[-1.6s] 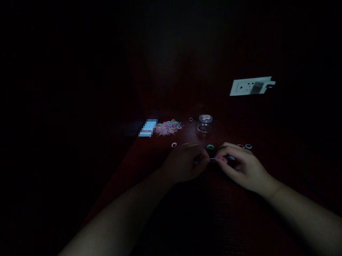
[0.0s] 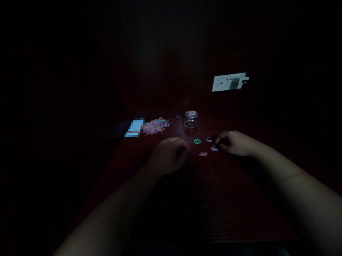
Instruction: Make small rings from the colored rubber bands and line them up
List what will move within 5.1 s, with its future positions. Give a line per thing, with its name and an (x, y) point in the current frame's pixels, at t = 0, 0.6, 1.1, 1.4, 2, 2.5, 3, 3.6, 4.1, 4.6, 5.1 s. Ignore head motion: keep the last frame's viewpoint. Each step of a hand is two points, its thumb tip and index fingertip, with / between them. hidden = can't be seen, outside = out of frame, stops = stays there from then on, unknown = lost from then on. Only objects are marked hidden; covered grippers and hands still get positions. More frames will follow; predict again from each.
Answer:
left hand: (188, 150)/(187, 152) (189, 150)/(188, 152) (189, 150)/(188, 153) (189, 150)/(187, 152) (157, 140)/(156, 138) (154, 144)/(156, 141) (154, 144)/(155, 141) (156, 142)/(156, 141) (157, 141)/(157, 139) (155, 139)/(158, 136) (155, 139)/(157, 135)
right hand: (220, 146)/(215, 146) (217, 150)/(212, 149) (216, 149)/(213, 150) (217, 149)/(214, 150) (221, 135)/(217, 137) (228, 139)/(227, 139) (230, 146)/(231, 147) (230, 136)/(232, 141) (220, 145)/(230, 147) (216, 149)/(226, 151) (214, 150)/(225, 151)

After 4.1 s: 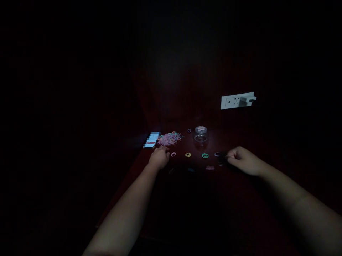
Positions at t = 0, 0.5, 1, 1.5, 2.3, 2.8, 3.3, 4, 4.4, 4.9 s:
pinkish purple rubber band: hidden hidden hidden hidden (170, 141) (171, 141) (182, 141) (202, 163) stops
left hand: (169, 153)/(169, 150) (168, 151)/(171, 148) (168, 150)/(170, 147) (171, 144)/(174, 141) (169, 144)/(173, 141) (170, 141)/(171, 142) (180, 145)/(179, 145) (199, 165)/(199, 163) (198, 165)/(199, 161) (197, 163)/(200, 159)
right hand: (226, 160)/(236, 163) (222, 164)/(232, 167) (221, 165)/(231, 167) (219, 166)/(230, 167) (217, 166)/(230, 168) (216, 165)/(229, 169) (213, 165)/(225, 169) (204, 165)/(203, 166) (205, 165)/(207, 168) (207, 166)/(207, 168)

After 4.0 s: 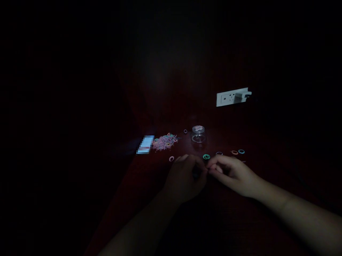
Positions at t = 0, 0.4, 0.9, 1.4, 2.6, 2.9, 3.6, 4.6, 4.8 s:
left hand: (203, 171)/(203, 169) (202, 171)/(203, 166) (201, 169)/(204, 164) (203, 171)/(203, 171) (199, 173)/(198, 175) (201, 175)/(200, 177) (200, 177)/(198, 177) (198, 171)/(200, 165) (203, 173)/(205, 169)
right hand: (209, 171)/(208, 172) (211, 171)/(212, 174) (212, 171)/(212, 174) (212, 170)/(212, 174) (213, 170)/(215, 173) (210, 171)/(212, 175) (212, 171)/(214, 176) (211, 169)/(213, 171) (210, 171)/(211, 173)

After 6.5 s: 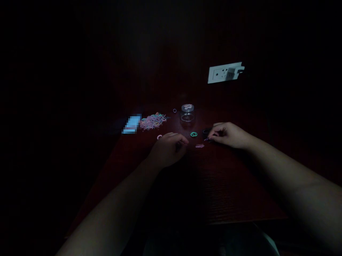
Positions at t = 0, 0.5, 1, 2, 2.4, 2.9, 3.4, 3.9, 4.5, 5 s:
pinkish purple rubber band: (207, 139) (212, 139) (216, 133) (214, 134) (212, 134) (210, 136) (210, 136) (209, 137) (211, 139) (213, 140)
right hand: (209, 139)/(209, 141) (215, 139)/(214, 140) (220, 133)/(219, 134) (218, 136)/(217, 137) (216, 134)/(215, 136) (214, 138)/(213, 139) (213, 135)/(212, 137) (213, 139)/(210, 138) (212, 142)/(212, 142) (226, 139)/(224, 137)

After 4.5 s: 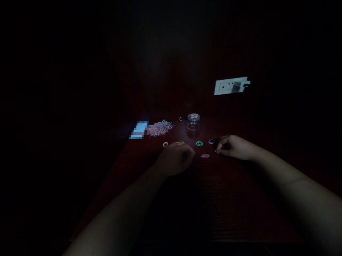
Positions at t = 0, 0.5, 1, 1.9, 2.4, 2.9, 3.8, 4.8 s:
pale pink rubber band: hidden (229, 148) (213, 148) (203, 159) (204, 158) (205, 158) (220, 150) (217, 151)
left hand: (192, 156)/(194, 156) (190, 155)/(193, 156) (193, 156)/(195, 155) (199, 160)/(198, 160) (199, 161)/(199, 160) (201, 161)/(200, 160) (196, 160)/(196, 160) (195, 158)/(195, 159)
right hand: (217, 152)/(217, 153) (232, 150)/(230, 149) (214, 148)/(216, 150) (206, 158)/(206, 160) (206, 159)/(208, 161) (207, 157)/(209, 160) (223, 150)/(223, 152) (219, 154)/(218, 152)

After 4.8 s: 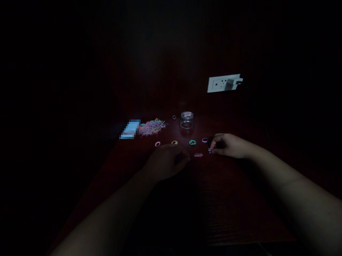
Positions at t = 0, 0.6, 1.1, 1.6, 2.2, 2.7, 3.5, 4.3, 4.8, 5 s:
thin purple rubber band: hidden hidden hidden hidden (155, 135) (168, 136) (183, 144) (191, 150) stops
left hand: (187, 158)/(187, 159) (165, 139)/(164, 140) (144, 141)/(146, 138) (152, 140)/(158, 134) (153, 137)/(157, 135) (164, 137)/(164, 138) (180, 145)/(181, 145) (186, 150)/(188, 148) stops
right hand: (212, 152)/(211, 150) (217, 151)/(215, 152) (216, 146)/(215, 147) (202, 154)/(213, 159) (205, 151)/(217, 156) (202, 153)/(214, 156) (198, 155)/(197, 155) (194, 152)/(194, 154) stops

